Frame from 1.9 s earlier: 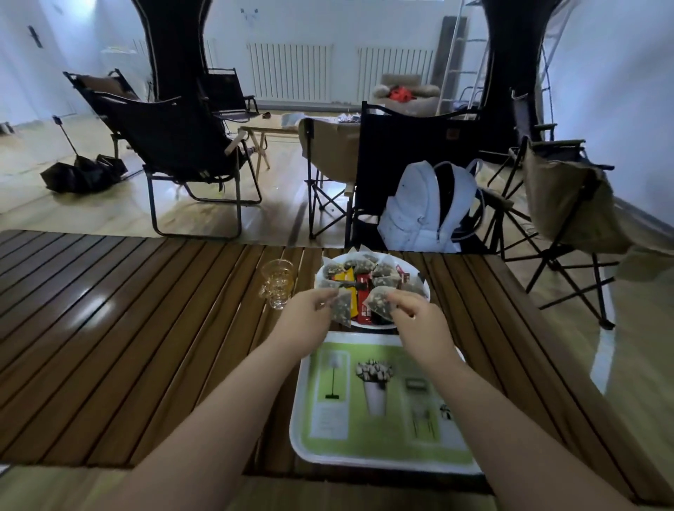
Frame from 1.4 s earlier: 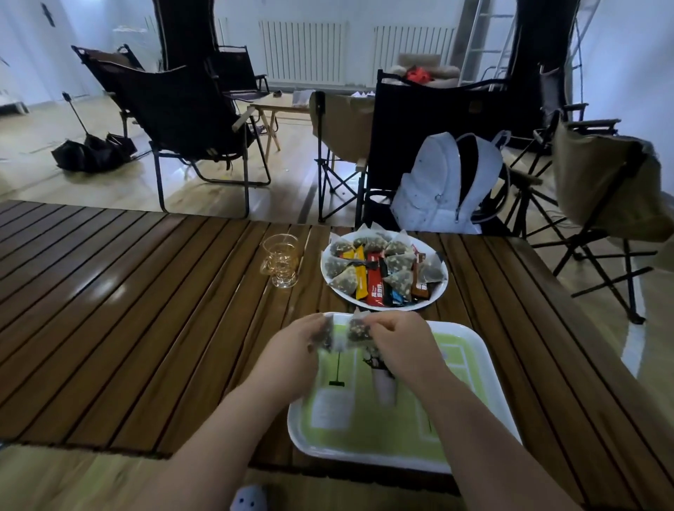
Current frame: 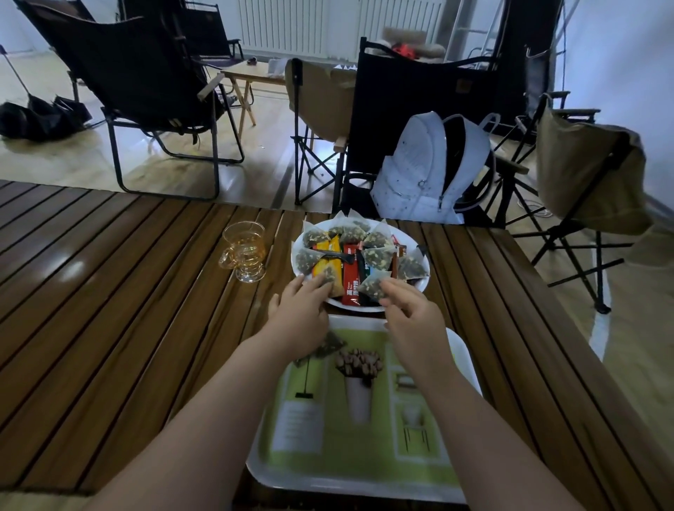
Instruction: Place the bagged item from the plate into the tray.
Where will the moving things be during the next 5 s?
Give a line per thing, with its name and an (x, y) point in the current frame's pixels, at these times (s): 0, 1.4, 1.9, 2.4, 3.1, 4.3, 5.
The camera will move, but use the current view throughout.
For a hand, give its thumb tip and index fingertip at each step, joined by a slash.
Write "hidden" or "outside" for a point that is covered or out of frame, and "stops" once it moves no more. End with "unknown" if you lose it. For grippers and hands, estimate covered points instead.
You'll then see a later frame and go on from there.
pyramid tea bag: (325, 277) (355, 345) stops
pyramid tea bag: (374, 284) (389, 341) (378, 351) stops
pyramid tea bag: (306, 259) (306, 259) (306, 259) (306, 259) (306, 258) (386, 340) (391, 332)
pyramid tea bag: (412, 264) (412, 264) (412, 264) (412, 264) (410, 264) (414, 344) (417, 347)
left hand: (319, 305)/(333, 278) (351, 338)/(368, 342) (317, 357)/(316, 319) (310, 322)/(320, 298) (315, 279)/(313, 254) (371, 328)/(397, 322) (344, 264)/(361, 247)
right hand: (389, 300)/(381, 277) (412, 337)/(391, 329) (395, 355)/(384, 343) (397, 346)/(387, 316) (385, 293)/(392, 266) (442, 352)/(420, 348) (400, 267)/(385, 257)

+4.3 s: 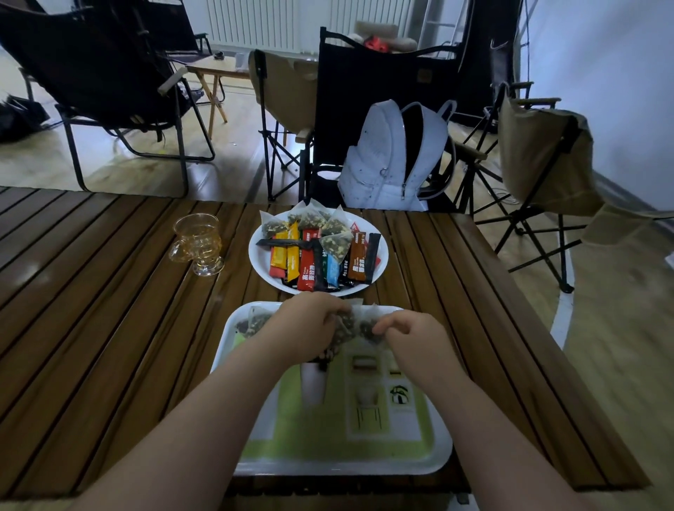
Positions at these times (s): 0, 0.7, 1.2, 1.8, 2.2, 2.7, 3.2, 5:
pyramid tea bag: (342, 325) (347, 317) (347, 317) (347, 317) (347, 317) (347, 317) (347, 317) (307, 291)
pyramid tea bag: (337, 244) (337, 244) (333, 245) (366, 308) (364, 344) (369, 352) (370, 350) (360, 353)
pyramid tea bag: (333, 227) (333, 227) (337, 228) (421, 299) (394, 326) (395, 333) (397, 332) hidden
left hand: (324, 313)/(352, 306) (297, 250)/(315, 234) (323, 262)/(339, 241) (349, 318)/(373, 314) (360, 345)/(368, 341) (353, 345)/(364, 355) (348, 356)/(365, 353) (270, 233)/(270, 229)
right hand: (395, 332)/(374, 330) (352, 251)/(339, 242) (356, 229)/(341, 221) (436, 313)/(420, 290) (412, 320)/(420, 343) (409, 324)/(420, 343) (415, 324)/(422, 349) (325, 288)/(307, 284)

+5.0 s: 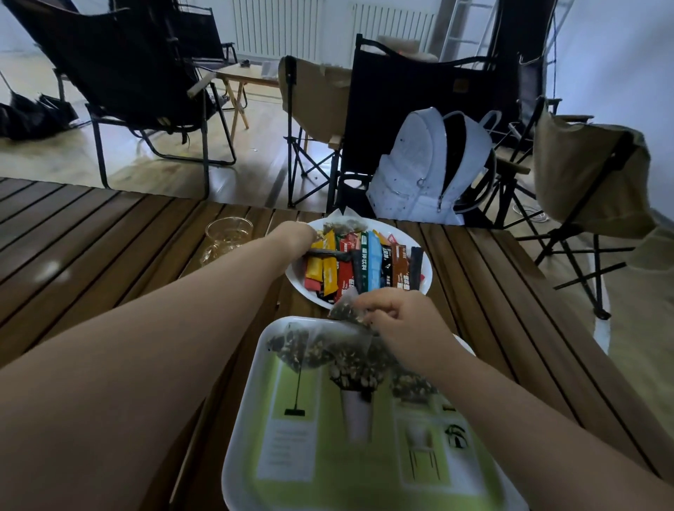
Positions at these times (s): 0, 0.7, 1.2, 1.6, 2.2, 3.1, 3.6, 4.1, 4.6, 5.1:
pyramid tea bag: (347, 308) (347, 326) stops
pyramid tea bag: (315, 234) (304, 246) (294, 344) (324, 366) (325, 372) stops
pyramid tea bag: (339, 227) (339, 227) (339, 227) (339, 227) (339, 227) (339, 227) (337, 219) (335, 278) (292, 343) (277, 367)
pyramid tea bag: (353, 222) (353, 222) (353, 222) (353, 222) (353, 222) (350, 219) (349, 218) (358, 268) (390, 355) (381, 369)
left hand: (307, 242)/(306, 237) (299, 235)/(302, 233) (280, 325)/(297, 321) (300, 368)/(333, 359) (307, 386)/(325, 383) (279, 250)/(292, 250) (279, 249)/(293, 248) (322, 270)/(324, 262) (288, 337)/(288, 331) (267, 370)/(277, 350)
right hand: (372, 306)/(350, 301) (377, 311)/(361, 326) (399, 326)/(378, 318) (399, 340)/(387, 334) (400, 341)/(383, 334) (347, 232)/(356, 204) (356, 212)/(351, 217) (369, 260)/(362, 260) (415, 356)/(400, 350) (390, 369)/(382, 371)

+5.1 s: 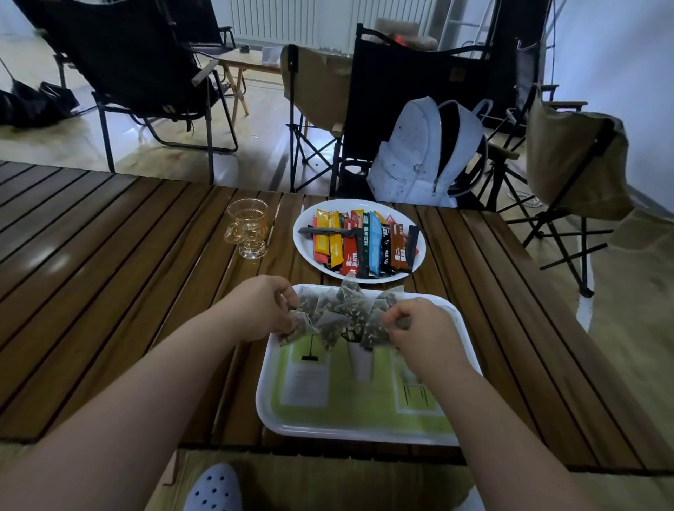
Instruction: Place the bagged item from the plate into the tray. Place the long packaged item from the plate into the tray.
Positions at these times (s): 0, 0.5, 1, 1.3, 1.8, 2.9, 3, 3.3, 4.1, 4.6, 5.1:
bunch of stick packets: hidden hidden (333, 235) (333, 235) (333, 235) (333, 235) (333, 235) (341, 238) (343, 238) (325, 217) (320, 265)
green stick packet: hidden hidden (364, 244) (364, 244) (364, 244) (364, 244) (364, 244) (364, 244) (360, 241) (338, 210) (348, 249)
left hand: (287, 324)/(295, 308) (297, 315)/(285, 310) (303, 308)/(288, 304) (341, 334)/(342, 341) (325, 337)/(338, 338) (340, 250)/(343, 259) (345, 226)/(347, 236) (346, 214)/(313, 217) (367, 245)/(327, 226) (340, 221)/(325, 214) (351, 271)/(343, 257)
right hand: (389, 323)/(382, 324) (400, 324)/(402, 317) (445, 330)/(442, 320) (422, 336)/(420, 328) (400, 347)/(382, 350) (434, 286)/(418, 287) (437, 281)/(423, 277) (445, 282)/(433, 278) (434, 282)/(424, 276) (430, 281)/(419, 276) (410, 277)/(401, 280)

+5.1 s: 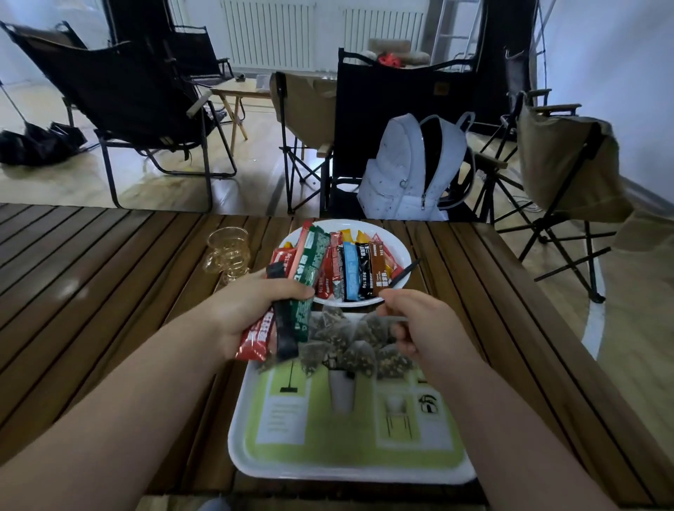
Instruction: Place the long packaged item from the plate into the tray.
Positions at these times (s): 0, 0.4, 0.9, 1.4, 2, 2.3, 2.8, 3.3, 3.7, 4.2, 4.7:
bunch of stick packets: (286, 295) (245, 385) (157, 373) (158, 333) (179, 340) (187, 348) (214, 361) (191, 343) (194, 345) (220, 365) (208, 355)
black stick packet: hidden hidden (306, 311) (256, 423) (230, 420) (203, 444) stops
green stick packet: (307, 279) (256, 382) (74, 400) (115, 327) (140, 335) (155, 354) (222, 376) (245, 427) (238, 425) (183, 467) (183, 467)
pink stick packet: hidden hidden (110, 388) (138, 315) (168, 331) (183, 339) (207, 351) (171, 336) (174, 341) (223, 362) (242, 369)
left hand: (316, 301)/(312, 284) (283, 393)/(299, 367) (174, 400)/(231, 373) (178, 319)/(208, 307) (202, 326)/(222, 316) (222, 353)/(229, 329) (250, 371)/(257, 335) (220, 341)/(215, 330) (224, 344)/(219, 332) (257, 383)/(267, 342) (244, 367)/(248, 342)
right hand: (385, 301)/(376, 304) (310, 333)/(312, 351) (346, 311)/(337, 312) (278, 379)/(286, 375) (247, 414)/(268, 433) (272, 373)/(280, 406) (294, 312)/(289, 332) (283, 385)/(300, 385) (274, 392)/(295, 393) (272, 336)/(272, 357) (286, 329)/(281, 349)

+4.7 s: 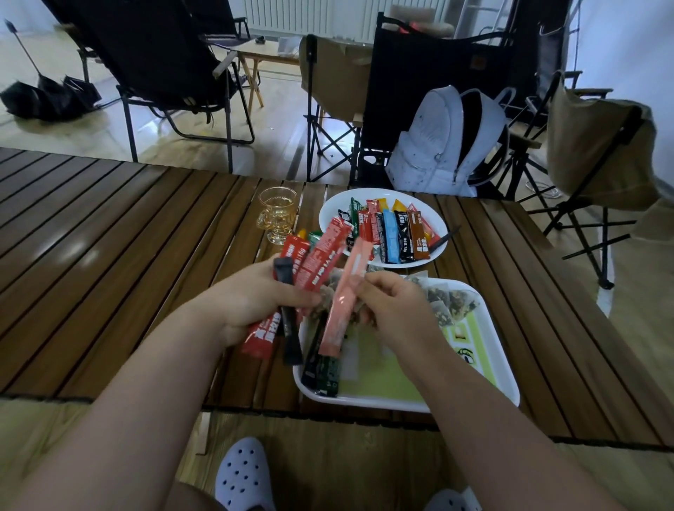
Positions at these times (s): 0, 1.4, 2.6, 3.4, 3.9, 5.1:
bunch of stick packets: (288, 294) (283, 290) (294, 289) (309, 303) (283, 282) (295, 292)
pink stick packet: (345, 297) (356, 355) stops
red stick packet: (321, 263) (314, 260) (372, 353) (375, 359) stops
red stick packet: hidden hidden (320, 258) (351, 287) (340, 345) (339, 348)
green stick packet: hidden (300, 247) (306, 251) (336, 275) (305, 267) (388, 356)
left hand: (322, 306)/(318, 287) (311, 291)/(308, 287) (320, 288)/(317, 286) (342, 315)/(339, 303) (307, 282)/(299, 280) (316, 294)/(313, 293)
right hand: (353, 277)/(348, 295) (356, 297)/(369, 326) (369, 322)/(385, 334) (361, 274)/(358, 283) (340, 322)/(348, 334) (384, 327)/(393, 339)

